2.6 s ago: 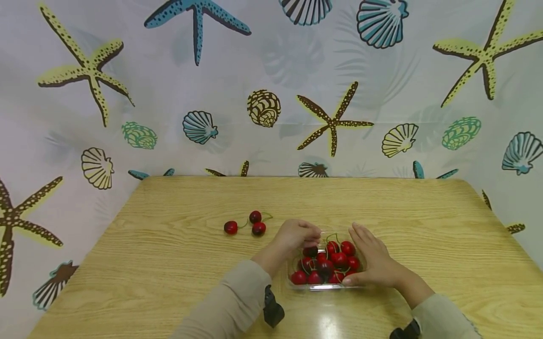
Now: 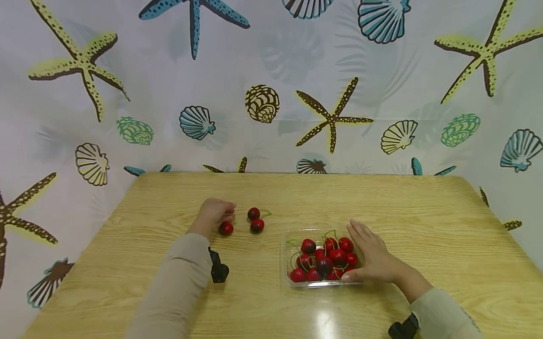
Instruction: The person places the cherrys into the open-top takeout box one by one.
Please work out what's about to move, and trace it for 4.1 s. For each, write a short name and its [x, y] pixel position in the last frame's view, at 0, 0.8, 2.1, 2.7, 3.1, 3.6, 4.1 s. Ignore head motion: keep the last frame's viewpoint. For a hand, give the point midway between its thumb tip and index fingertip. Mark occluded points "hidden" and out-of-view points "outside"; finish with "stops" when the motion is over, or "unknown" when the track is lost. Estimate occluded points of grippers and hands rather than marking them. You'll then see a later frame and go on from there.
single dark red cherry: [226, 229] [226, 229] [226, 229] [227, 229] [220, 219] [235, 216] [257, 213]
left hand: [224, 201] [209, 206] [204, 228] [203, 227] [200, 224] [214, 221] [234, 220]

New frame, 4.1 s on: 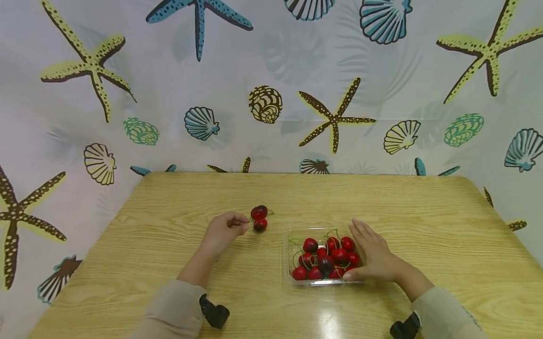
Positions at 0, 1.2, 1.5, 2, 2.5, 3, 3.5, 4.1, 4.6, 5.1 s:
single dark red cherry: [260, 212] [301, 223] [309, 226] [318, 234] [321, 244] stops
left hand: [237, 219] [271, 225] [277, 226] [283, 226] [286, 227] [288, 229] [279, 216] [263, 194] [260, 198] [254, 207]

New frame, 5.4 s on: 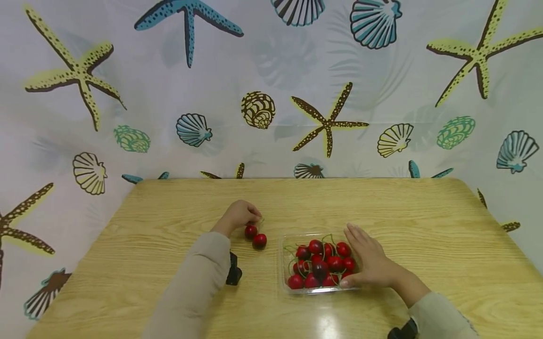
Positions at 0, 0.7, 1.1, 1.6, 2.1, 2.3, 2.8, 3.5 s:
pair of red cherries joined at the stems: [255, 236] [261, 228] [267, 227] [285, 237] [296, 255] [300, 262] [306, 278] [306, 282]
left hand: [249, 213] [248, 203] [251, 201] [266, 211] [277, 225] [282, 230] [289, 241] [285, 245]

